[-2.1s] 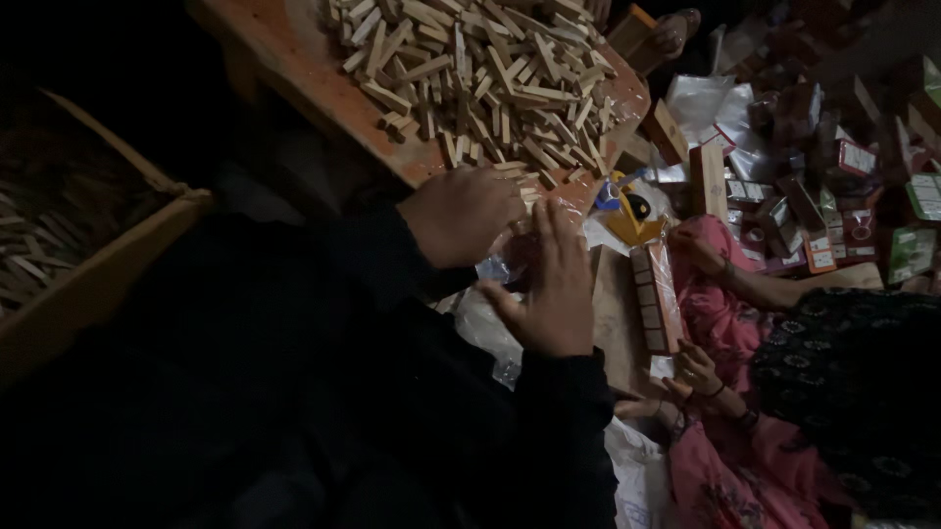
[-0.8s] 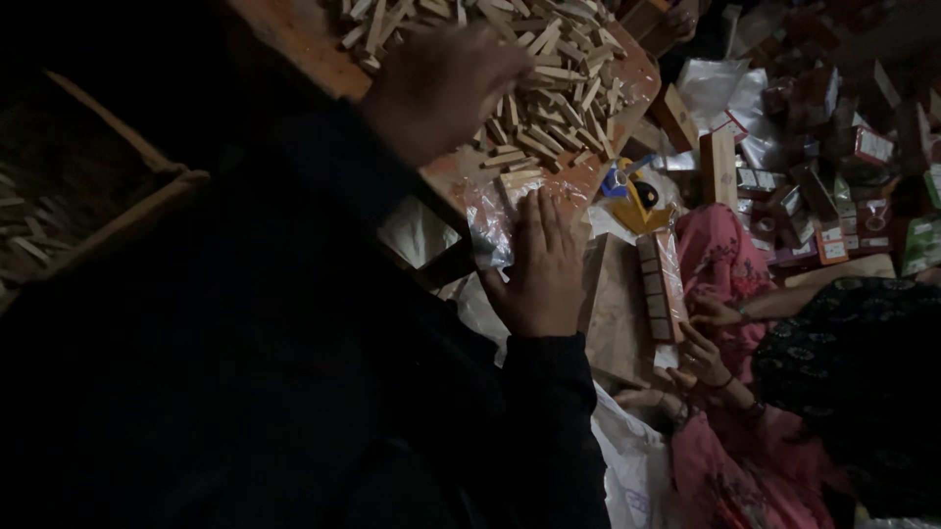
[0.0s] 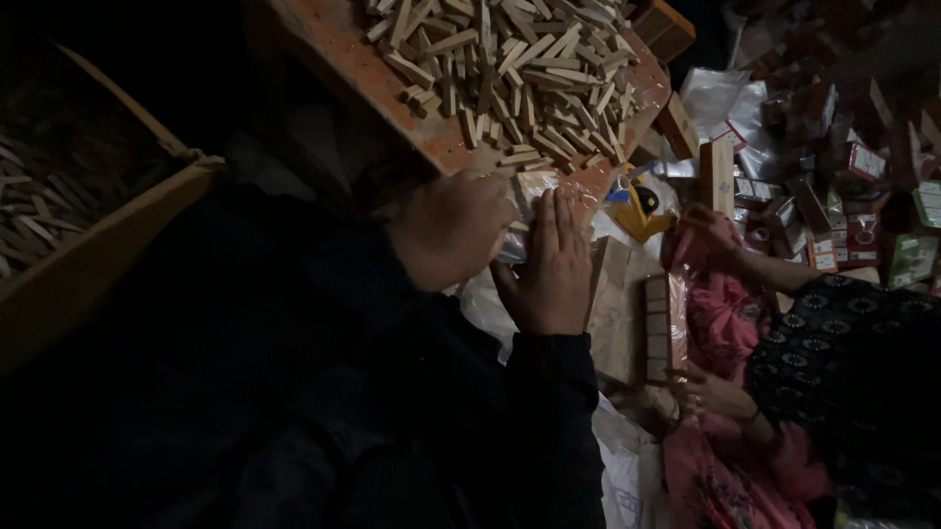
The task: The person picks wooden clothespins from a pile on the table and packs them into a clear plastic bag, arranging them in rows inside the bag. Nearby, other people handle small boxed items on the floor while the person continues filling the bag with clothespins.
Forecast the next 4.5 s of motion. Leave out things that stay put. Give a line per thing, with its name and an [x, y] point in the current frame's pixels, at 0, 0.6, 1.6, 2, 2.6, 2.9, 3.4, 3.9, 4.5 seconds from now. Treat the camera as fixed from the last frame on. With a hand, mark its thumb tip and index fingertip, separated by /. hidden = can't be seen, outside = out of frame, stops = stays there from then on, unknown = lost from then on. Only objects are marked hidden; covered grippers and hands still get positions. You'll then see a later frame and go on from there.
wooden clothespin: hidden hidden hidden hidden [504, 100] [445, 169] [501, 225] hidden hidden
left hand: [503, 233]/[500, 221] [509, 233]/[530, 219] [492, 190]/[519, 176] [545, 46]/[536, 57] [488, 123]/[516, 76] [432, 164]/[429, 150] [498, 225]/[487, 217] [516, 243]/[515, 230] [539, 220]/[551, 195]

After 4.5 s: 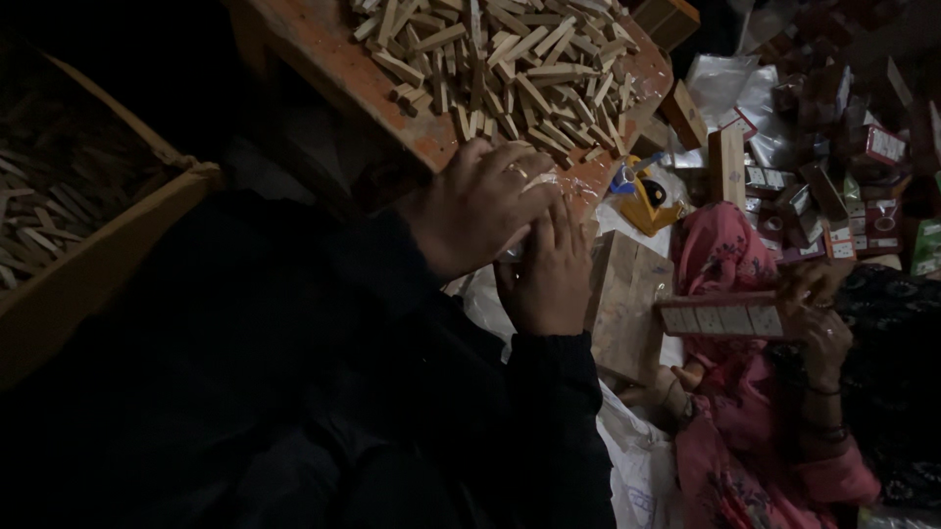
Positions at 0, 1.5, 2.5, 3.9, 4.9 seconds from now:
clear plastic bag of wooden pegs: [547, 191] [523, 203] [538, 189] [534, 191] [541, 184]
wooden clothespin: hidden hidden [358, 307] [515, 235] hidden
left hand: [537, 217]/[548, 192] [559, 77]/[582, 60] [350, 319]/[344, 302] [502, 239]/[505, 231] [524, 219]/[535, 196]
right hand: [504, 247]/[539, 199] [498, 246]/[538, 190] [516, 232]/[549, 174] [506, 248]/[534, 191] [504, 235]/[534, 192]

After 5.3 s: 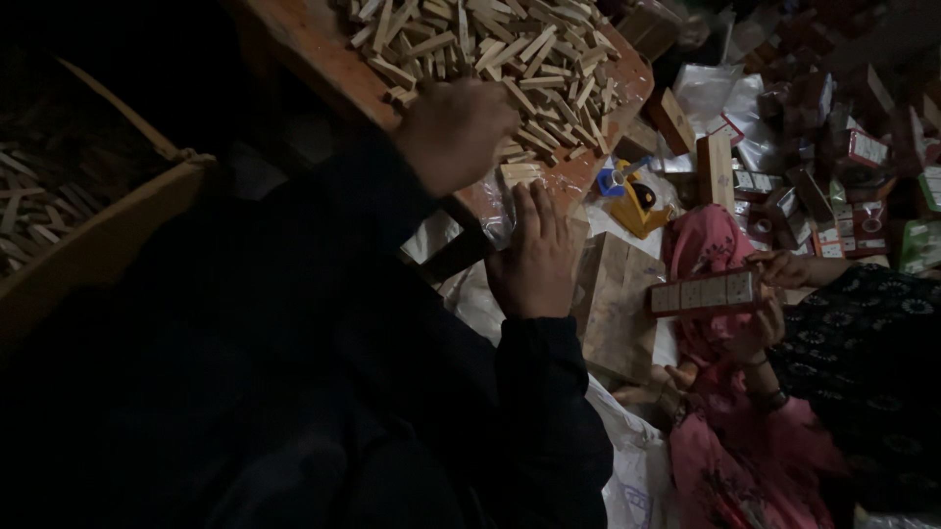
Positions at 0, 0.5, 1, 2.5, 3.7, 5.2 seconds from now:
clear plastic bag of wooden pegs: [509, 198] [509, 197] [511, 197] [522, 180] [524, 196] [534, 210]
left hand: [508, 131]/[504, 129] [512, 122]/[504, 117] [449, 173]/[437, 163] [495, 239]/[501, 239] [504, 234]/[512, 201] [520, 230]/[503, 209]
right hand: [489, 236]/[522, 183] [493, 243]/[522, 187] [506, 244]/[528, 182] [492, 238]/[524, 182] [492, 241]/[520, 192] [505, 270]/[538, 239]

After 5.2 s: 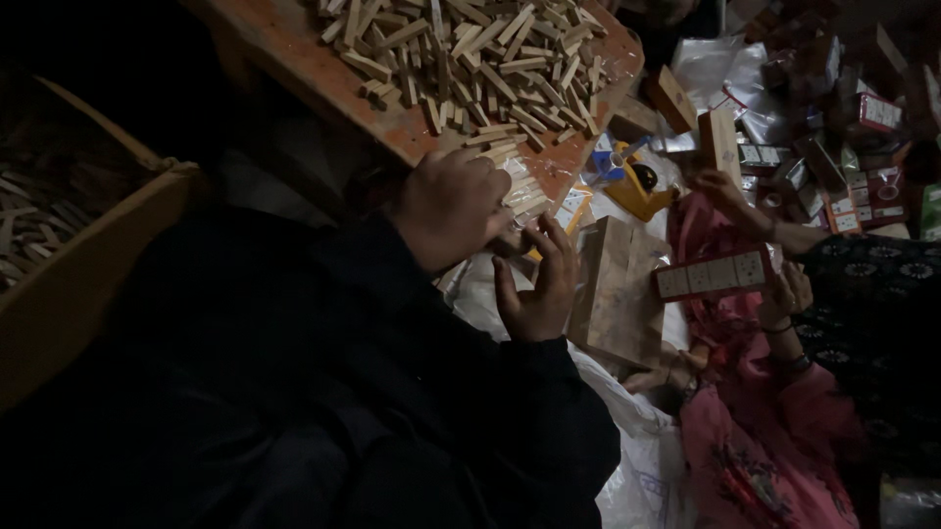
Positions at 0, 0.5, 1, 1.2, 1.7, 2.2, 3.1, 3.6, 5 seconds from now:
wooden clothespin: hidden hidden hidden hidden hidden hidden [480, 129] [476, 156] hidden
left hand: [510, 219]/[492, 199] [488, 226]/[482, 215] [495, 206]/[489, 166] [511, 182]/[511, 147] [497, 148]/[500, 147] [480, 149]/[503, 140] [488, 138]/[489, 134] [480, 151]/[478, 159] [469, 162]/[493, 177]
right hand: [498, 261]/[529, 228] [503, 260]/[533, 227] [506, 252]/[549, 219] [482, 261]/[519, 214] [495, 256]/[519, 222] [507, 238]/[527, 224] [499, 258]/[517, 237] [502, 249]/[516, 239] [502, 249]/[516, 240]

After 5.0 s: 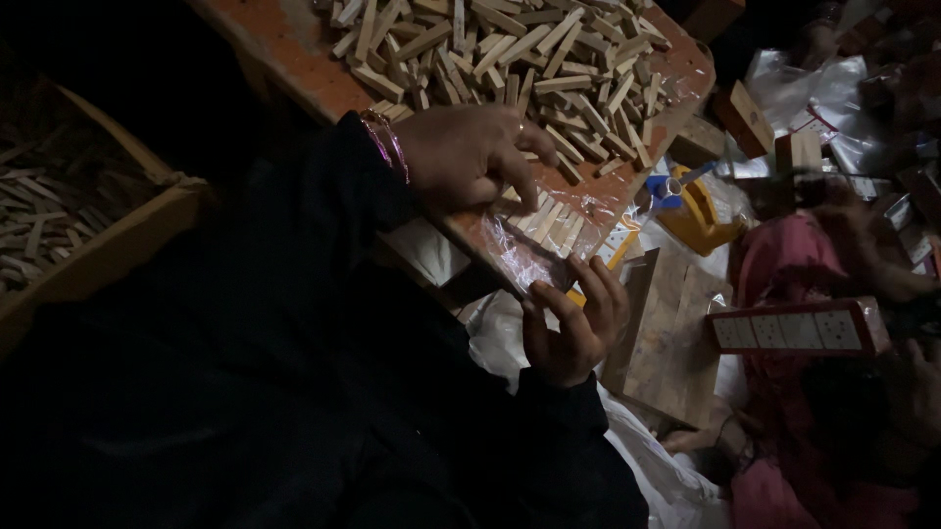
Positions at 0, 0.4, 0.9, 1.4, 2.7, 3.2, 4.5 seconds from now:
left hand: [491, 193]/[518, 211] [506, 207]/[533, 208] [506, 212]/[529, 218] [509, 235]/[543, 225] [510, 260]/[558, 236] [511, 261]/[568, 236] [524, 206]/[529, 176]
right hand: [524, 293]/[541, 285] [523, 293]/[540, 283] [521, 292]/[540, 284] [522, 294]/[540, 286] [519, 296]/[540, 287] [520, 297]/[542, 287] [573, 256]/[594, 245]

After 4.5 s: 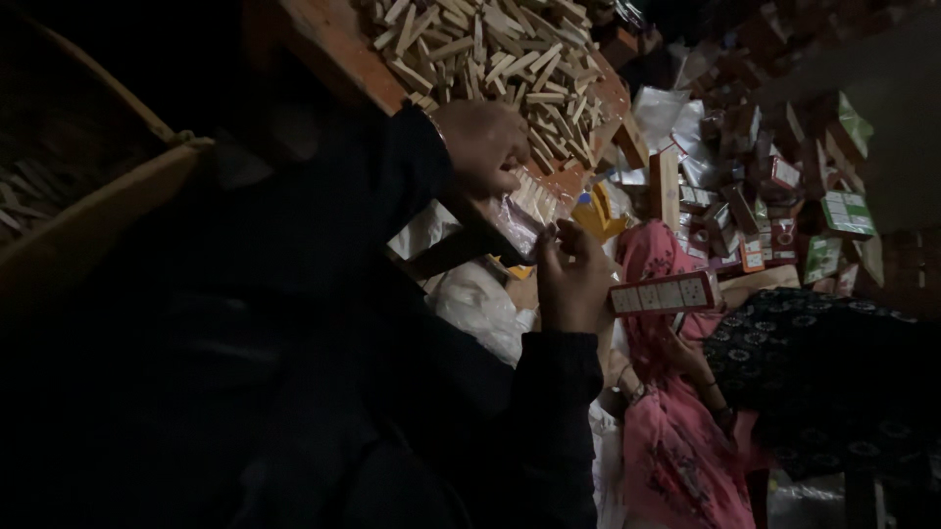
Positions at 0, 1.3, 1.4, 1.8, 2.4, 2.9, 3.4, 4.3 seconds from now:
clear plastic bag of wooden pegs: [529, 210] [528, 211] [528, 209] [531, 199] [530, 202] [531, 197] [525, 200] [514, 195]
wooden clothespin: hidden hidden hidden hidden hidden [449, 152] [498, 223] hidden
left hand: [513, 188]/[513, 165] [513, 185]/[497, 174] [527, 170]/[521, 157] [474, 29]/[463, 34] [434, 44]/[424, 52] [457, 150]/[461, 135] [474, 235]/[491, 205] [473, 227]/[474, 204]
right hand: [549, 227]/[560, 221] [552, 226]/[558, 230] [550, 228]/[558, 233] [537, 246]/[560, 232] [536, 237]/[571, 213] [539, 226]/[549, 218] [522, 215]/[537, 224] [509, 219]/[519, 215]

